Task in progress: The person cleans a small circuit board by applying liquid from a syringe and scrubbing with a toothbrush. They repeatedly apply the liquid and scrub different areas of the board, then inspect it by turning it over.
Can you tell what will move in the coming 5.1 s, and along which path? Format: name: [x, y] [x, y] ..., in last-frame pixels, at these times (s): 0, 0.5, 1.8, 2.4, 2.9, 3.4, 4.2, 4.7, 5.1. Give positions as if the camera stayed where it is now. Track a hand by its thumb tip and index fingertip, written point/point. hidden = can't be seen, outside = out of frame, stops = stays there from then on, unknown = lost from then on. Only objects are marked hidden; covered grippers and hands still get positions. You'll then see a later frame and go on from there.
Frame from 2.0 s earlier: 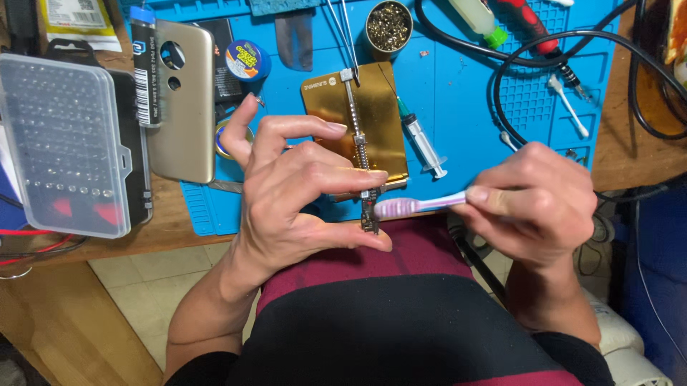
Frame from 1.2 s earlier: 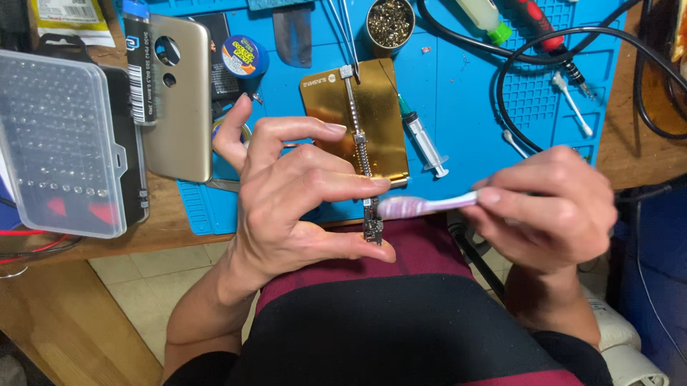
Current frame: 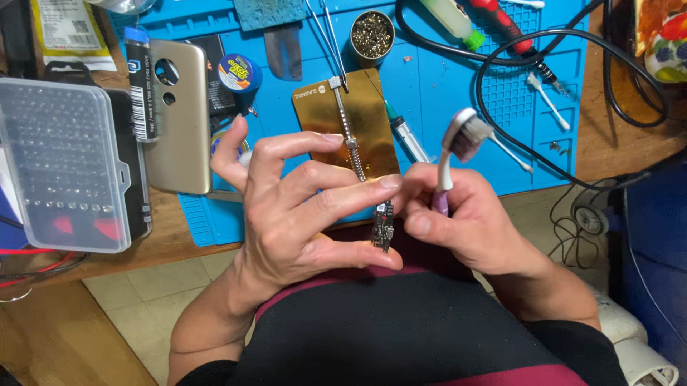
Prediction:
small black circuit board: [383, 224] [373, 228] [374, 226] [372, 225] [373, 230] [372, 225] [380, 225] [366, 215] [367, 214]
purple and white toothbrush: [443, 184] [421, 190] [442, 188] [444, 193] [433, 194] [425, 182] [436, 182] [445, 204] [446, 209]
left hand: [400, 261]/[391, 183] [370, 262]/[358, 216] [360, 244]/[352, 215] [359, 241]/[352, 217] [371, 248]/[358, 214] [376, 246]/[349, 230] [389, 246]/[382, 194] [380, 253]/[363, 191] [384, 252]/[365, 192]
right hand: [412, 221]/[399, 211] [389, 227]/[406, 224] [402, 225]/[395, 209] [396, 218]/[409, 220] [396, 226]/[410, 226] [397, 200]/[405, 212] [377, 201]/[400, 205] [455, 207]/[442, 187] [455, 211]/[439, 194]

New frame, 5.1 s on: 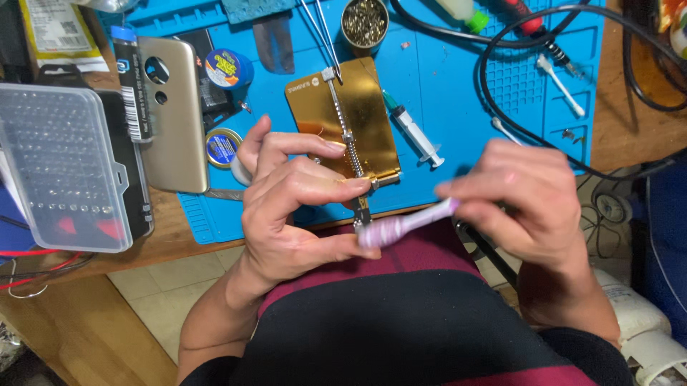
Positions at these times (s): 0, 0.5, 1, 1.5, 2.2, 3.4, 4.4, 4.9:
small black circuit board: [362, 214] [333, 201] [362, 217] [380, 232] [374, 230] [364, 212] [335, 241] [327, 243]
purple and white toothbrush: [445, 208] [474, 120] [459, 120] [459, 120] [459, 120] [459, 120] [463, 118] [435, 219]
left hand: [379, 254]/[360, 191] [346, 240]/[332, 168] [378, 248]/[365, 184] [363, 236]/[352, 225] [360, 224]/[342, 220] [367, 230]/[354, 186] [332, 288]/[349, 203] [332, 287]/[338, 203]
right hand: [456, 210]/[440, 191] [470, 125]/[488, 114] [390, 223]/[367, 212] [384, 227]/[393, 216] [372, 243]/[386, 230] [371, 232]/[386, 212] [448, 111]/[484, 101] [426, 229]/[450, 207]

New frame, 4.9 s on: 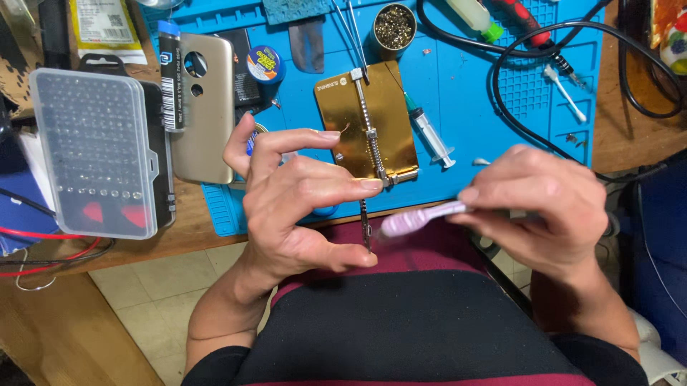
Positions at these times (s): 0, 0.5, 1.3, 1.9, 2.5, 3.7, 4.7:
small black circuit board: [365, 224] [367, 220] [371, 213] [368, 214] [371, 213] [372, 208] [386, 197]
purple and white toothbrush: [462, 206] [457, 206] [464, 200] [462, 200] [461, 200] [459, 199] [493, 118]
left hand: [372, 263]/[373, 189] [376, 258]/[374, 186] [386, 245]/[374, 180] [381, 246]/[376, 183] [386, 240]/[376, 181] [386, 239]/[378, 177] [402, 204]/[380, 180]
right hand: [448, 220]/[472, 197] [446, 215]/[468, 200] [455, 209]/[472, 194] [453, 209]/[470, 194] [453, 209]/[469, 194] [443, 206]/[468, 194] [413, 218]/[419, 188]

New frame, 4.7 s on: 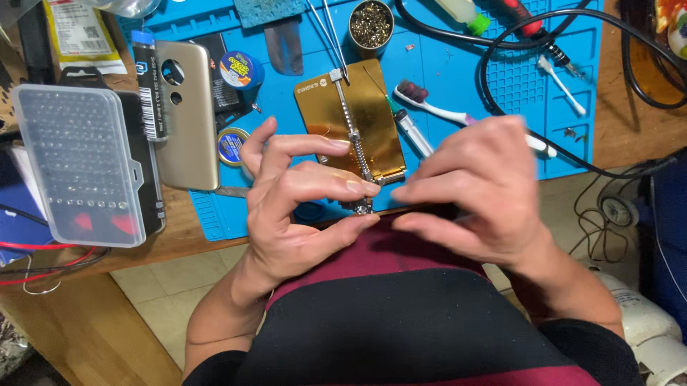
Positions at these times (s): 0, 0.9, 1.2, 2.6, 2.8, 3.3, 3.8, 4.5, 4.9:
small black circuit board: [362, 205] [384, 232] [392, 232] [390, 250] [389, 252] [387, 252] [387, 231] [424, 167] [421, 164]
left hand: [380, 211]/[354, 188] [381, 235]/[370, 218] [371, 232]/[372, 227] [377, 257]/[368, 243] [382, 258]/[365, 245] [379, 258]/[365, 247] [375, 235]/[374, 230] [360, 118]/[353, 125] [354, 112]/[335, 130]
right hand: [392, 225]/[398, 194] [419, 226]/[410, 231] [417, 228]/[418, 235] [414, 238]/[415, 242] [413, 239]/[410, 241] [411, 237]/[406, 240] [402, 228]/[398, 220] [438, 180]/[441, 168] [438, 180]/[438, 167]

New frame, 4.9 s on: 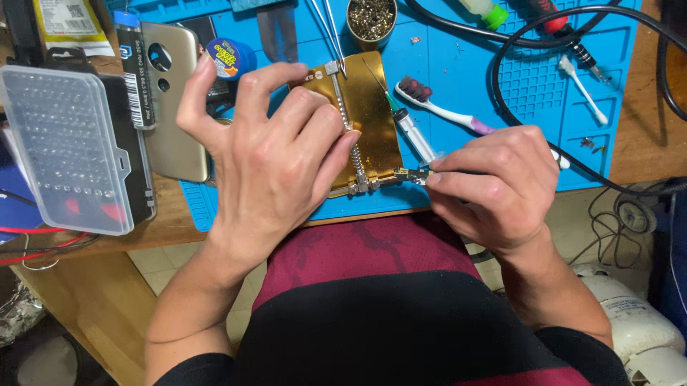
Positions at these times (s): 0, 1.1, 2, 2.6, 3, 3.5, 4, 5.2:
small black circuit board: [414, 175] [398, 178] [392, 181] [394, 168] [395, 158] [389, 169] [390, 164] [400, 162]
gold circuit board holder with spring clamp: [347, 122] [338, 122] [333, 122] [332, 123] [332, 118] [330, 118] [334, 118] [346, 114]
left hand: [346, 113]/[323, 132] [355, 152]/[333, 120] [333, 121]/[317, 108] [371, 183]/[341, 141] [363, 176]/[351, 189] [365, 195]/[336, 130] [371, 176]/[339, 128] [343, 114]/[339, 122]
right hand: [431, 194]/[433, 178] [414, 193]/[411, 180] [405, 187]/[406, 183] [414, 174]/[414, 173] [411, 164]/[414, 164] [404, 171]/[405, 170] [406, 172]/[409, 168] [417, 172]/[418, 165]

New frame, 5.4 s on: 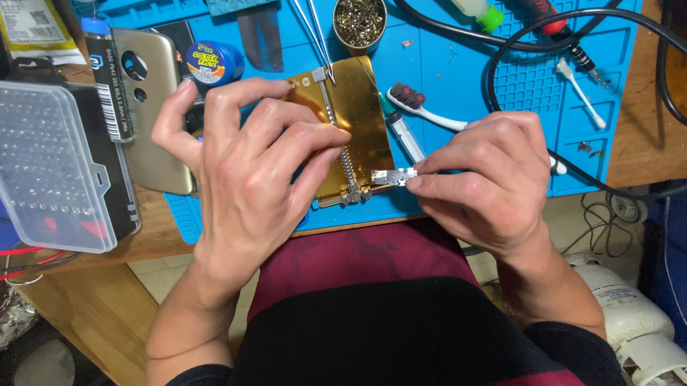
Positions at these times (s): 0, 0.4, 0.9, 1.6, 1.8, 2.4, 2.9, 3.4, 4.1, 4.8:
small black circuit board: [394, 176] [393, 177] [391, 177] [375, 198] [371, 200] [359, 244] [363, 257] [368, 262] [376, 272] [375, 273]
gold circuit board holder with spring clamp: [336, 129] [335, 130] [332, 132] [328, 134] [322, 136] [316, 135] stops
left hand: [338, 124]/[338, 137] [344, 129]/[330, 139] [369, 181]/[336, 120] [366, 179]/[347, 126] [357, 192]/[338, 137] [336, 247]/[337, 233] [346, 280]/[340, 258] [347, 281]/[351, 274] [356, 283]/[349, 270] [358, 300]/[357, 294]
right hand: [411, 183]/[414, 179] [413, 188]/[413, 179] [409, 186]/[412, 180] [390, 204]/[390, 195] [388, 206]/[389, 196] [396, 245]/[382, 249] [401, 249]/[388, 261] [403, 254]/[391, 263] [411, 272]/[404, 283] [405, 266]/[396, 275]

